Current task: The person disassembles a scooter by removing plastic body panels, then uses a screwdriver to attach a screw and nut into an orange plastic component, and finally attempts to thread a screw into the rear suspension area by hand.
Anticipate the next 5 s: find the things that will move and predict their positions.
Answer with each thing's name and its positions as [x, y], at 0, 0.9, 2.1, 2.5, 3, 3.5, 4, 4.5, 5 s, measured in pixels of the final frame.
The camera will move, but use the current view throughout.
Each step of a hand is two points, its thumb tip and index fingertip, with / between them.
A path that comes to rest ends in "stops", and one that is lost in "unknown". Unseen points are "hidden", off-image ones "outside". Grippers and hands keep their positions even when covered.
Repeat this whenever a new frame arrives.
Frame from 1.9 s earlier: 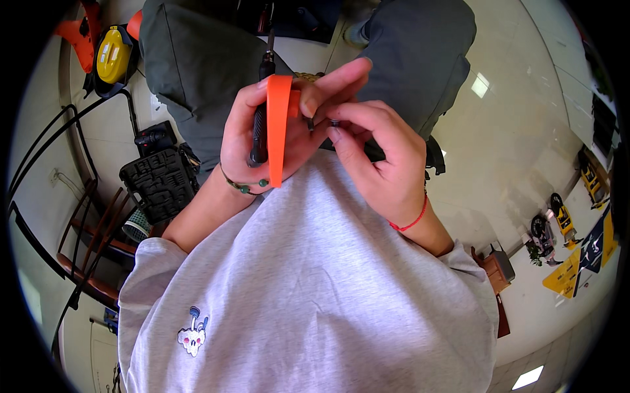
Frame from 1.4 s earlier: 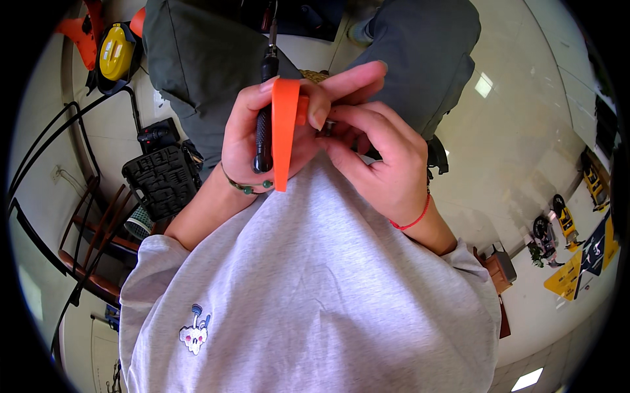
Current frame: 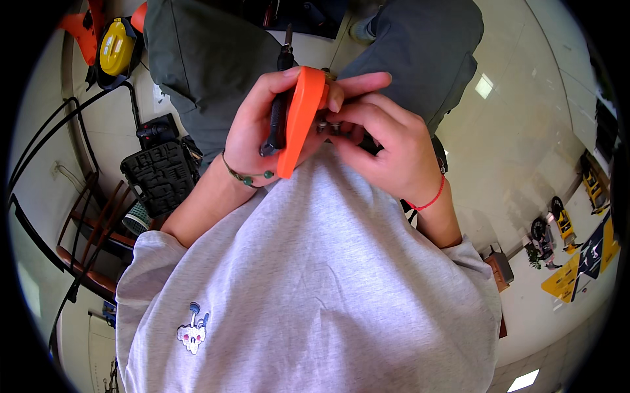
orange plastic cover: [301, 118] [309, 110] [330, 114] [336, 121] [337, 122] [333, 117] [332, 95] [326, 111] [312, 95]
black L-shaped screwdriver: [280, 100] [283, 96] [289, 91] [295, 92] [297, 93] [290, 92] [289, 79] [361, 88] [396, 134]
silver screw: [336, 128] [358, 109] [342, 105] [354, 98] [348, 98] [342, 95] [340, 85] [340, 89] [321, 69]
left hand: [287, 65]/[331, 111] [291, 57]/[356, 74] [314, 75]/[345, 82] [323, 82]/[352, 83] [325, 83]/[354, 86] [322, 76]/[352, 80] [315, 74]/[352, 79] [303, 72]/[352, 68] [315, 78]/[331, 57]
right hand: [339, 139]/[341, 119] [356, 124]/[358, 99] [345, 112]/[352, 96] [356, 109]/[367, 93] [353, 112]/[364, 93] [369, 108]/[378, 92] [313, 155]/[311, 132] [402, 141]/[410, 106] [444, 189]/[451, 158]

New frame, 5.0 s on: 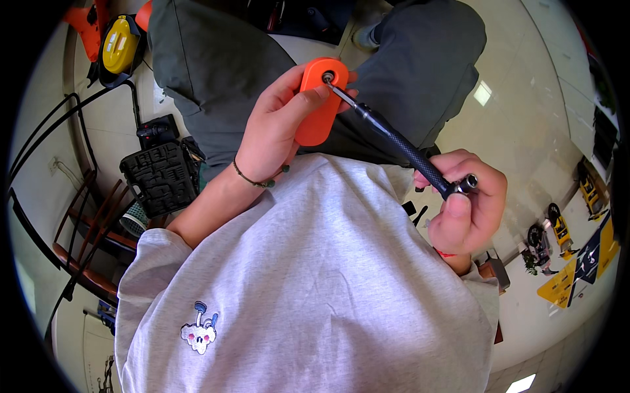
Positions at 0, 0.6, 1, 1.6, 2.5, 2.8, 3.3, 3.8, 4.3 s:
orange plastic cover: [319, 102] [316, 101] [322, 103] [327, 110] stops
black L-shaped screwdriver: [402, 143] [388, 137] [390, 143] [408, 135] [402, 143] [389, 149] [380, 152] [397, 141] [407, 134]
silver screw: [328, 77] [324, 76] [332, 81] [340, 91] stops
left hand: [323, 86]/[338, 65] [323, 88]/[334, 64] [330, 91]/[341, 71] [337, 101]/[345, 76] [340, 104]/[347, 88] [341, 104]/[343, 87] [337, 102]/[338, 86] [335, 97]/[341, 85] [334, 101]/[348, 87]
right hand: [446, 197]/[453, 167] [407, 180]/[431, 156] [395, 153]/[404, 138] [426, 139]/[419, 129] [418, 146]/[415, 139] [403, 154]/[402, 147] [389, 154]/[388, 147] [415, 142]/[410, 137] [425, 137]/[421, 130]

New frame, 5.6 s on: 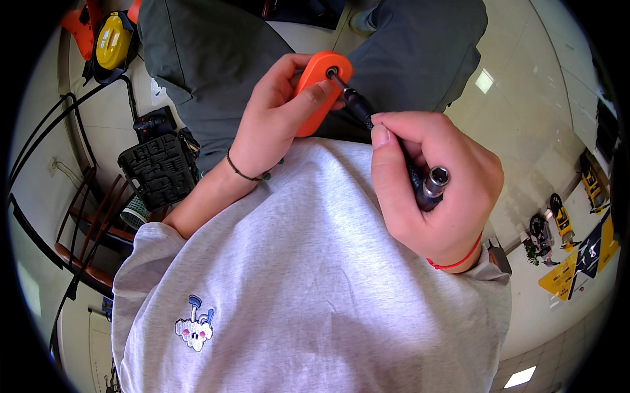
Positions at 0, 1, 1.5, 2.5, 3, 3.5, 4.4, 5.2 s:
orange plastic cover: [319, 94] [326, 124] [367, 184] [363, 202] [371, 207] [364, 208] [347, 173] [307, 133]
black L-shaped screwdriver: [379, 128] [405, 152] [429, 166] hidden hidden hidden [423, 189] [413, 164]
silver screw: [332, 73] [364, 138] [382, 181] [371, 199] [379, 206] [364, 204] [338, 158] [294, 104]
left hand: [328, 81]/[331, 68] [340, 125]/[361, 94] [381, 231]/[404, 156] [362, 260]/[400, 202] [369, 254]/[401, 195] [360, 255]/[389, 210] [365, 231]/[383, 175] [331, 151]/[359, 140]
right hand: [391, 129]/[386, 124] [413, 168]/[410, 145] [400, 173]/[410, 154] [407, 211]/[407, 194] [396, 208]/[407, 180] [411, 213]/[393, 206] [442, 198]/[426, 165] [458, 192]/[426, 176]

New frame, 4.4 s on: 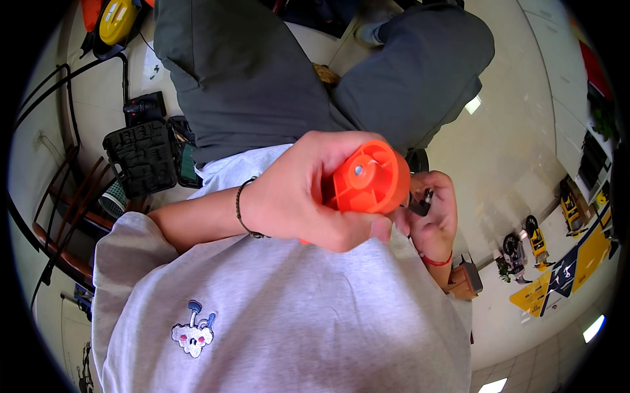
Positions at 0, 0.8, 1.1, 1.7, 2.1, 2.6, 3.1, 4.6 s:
orange plastic cover: [364, 185] [337, 144] [334, 150] [323, 140] [324, 142] [322, 142] [319, 139] [319, 146]
black L-shaped screwdriver: [417, 203] [409, 179] [401, 190] [411, 179] [403, 180] [408, 179] [404, 168] [396, 180]
silver screw: [357, 170] [328, 114] [328, 118] [316, 105] [318, 105] [319, 105] [318, 98] [320, 111]
left hand: [380, 238]/[394, 189] [370, 167]/[377, 155] [364, 161]/[375, 159] [345, 146]/[375, 144] [359, 151]/[380, 149] [346, 142]/[379, 146] [342, 123]/[376, 134] [339, 146]/[384, 149]
right hand: [435, 213]/[422, 181] [448, 208]/[420, 191] [455, 198]/[425, 179] [459, 215]/[411, 204] [441, 213]/[429, 191] [430, 213]/[439, 182] [413, 220]/[438, 187] [460, 206]/[421, 192]

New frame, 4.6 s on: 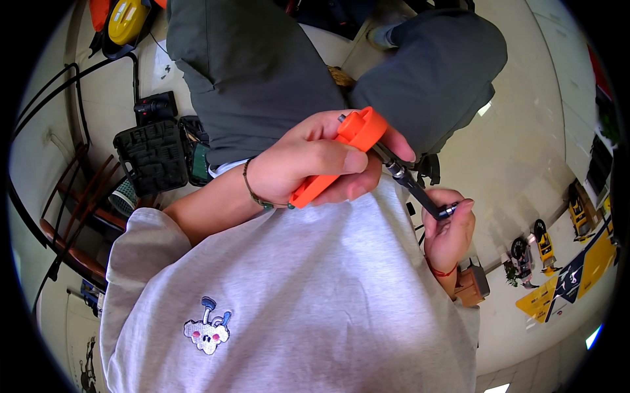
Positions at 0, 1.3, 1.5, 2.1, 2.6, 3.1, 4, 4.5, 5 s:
orange plastic cover: [341, 153] [315, 134] [316, 128] [316, 128] [314, 123] [320, 133] [321, 125] [327, 123] [338, 131]
black L-shaped screwdriver: [412, 187] [409, 171] [399, 179] [408, 195] [428, 161] [422, 167] [450, 171] [492, 181] [477, 190]
silver screw: [343, 118] [316, 99] hidden hidden hidden hidden hidden hidden hidden
silver screw: hidden [335, 143] [336, 144] [331, 150] [332, 143] [335, 155] [336, 147] [342, 146] [351, 154]
left hand: [363, 154]/[403, 157] [314, 108]/[389, 122] [312, 96]/[390, 117] [314, 85]/[390, 132] [313, 77]/[386, 120] [324, 91]/[382, 145] [318, 69]/[326, 151] [317, 66]/[360, 149] [333, 70]/[358, 162]
right hand: [474, 214]/[436, 199] [447, 219]/[452, 180] [410, 231]/[446, 192] [392, 260]/[454, 206] [426, 244]/[458, 175] [446, 189]/[464, 157] [446, 200]/[470, 150] [473, 258]/[475, 167] [509, 221]/[478, 147]

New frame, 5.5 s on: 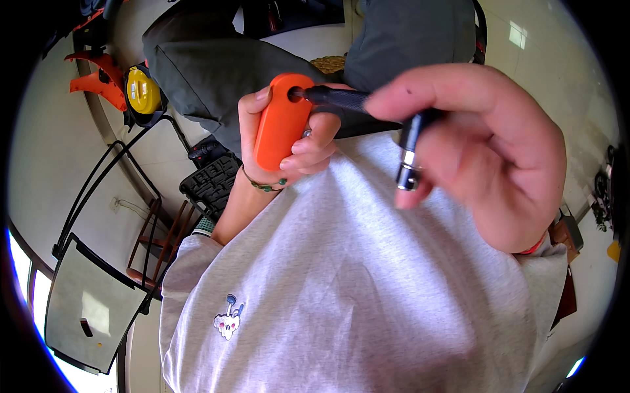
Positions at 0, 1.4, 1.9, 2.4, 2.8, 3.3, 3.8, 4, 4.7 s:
orange plastic cover: [282, 122] [280, 131] [280, 128] [281, 122] [273, 118] [289, 124] [297, 115] [322, 120] [330, 125]
black L-shaped screwdriver: [360, 102] [368, 124] [381, 123] [374, 103] [362, 92] [393, 82] [392, 112] [416, 118] [432, 122]
silver screw: hidden hidden hidden hidden hidden [271, 97] [276, 93] [300, 104] [310, 116]
silver screw: [307, 133] [307, 146] [307, 143] [308, 134] [297, 125] hidden hidden hidden hidden
left hand: [258, 82]/[351, 88] [254, 88]/[362, 105] [251, 71]/[367, 79] [263, 71]/[359, 91] [252, 72]/[338, 66] [286, 101]/[351, 81] [316, 118]/[346, 82] [347, 137]/[354, 83] [352, 163]/[354, 94]
right hand: [414, 174]/[394, 96] [442, 125]/[419, 80] [403, 188]/[417, 79] [403, 162]/[391, 66] [435, 109]/[397, 66] [490, 78]/[434, 69] [452, 115]/[418, 92] [449, 80]/[415, 102] [474, 77]/[428, 99]

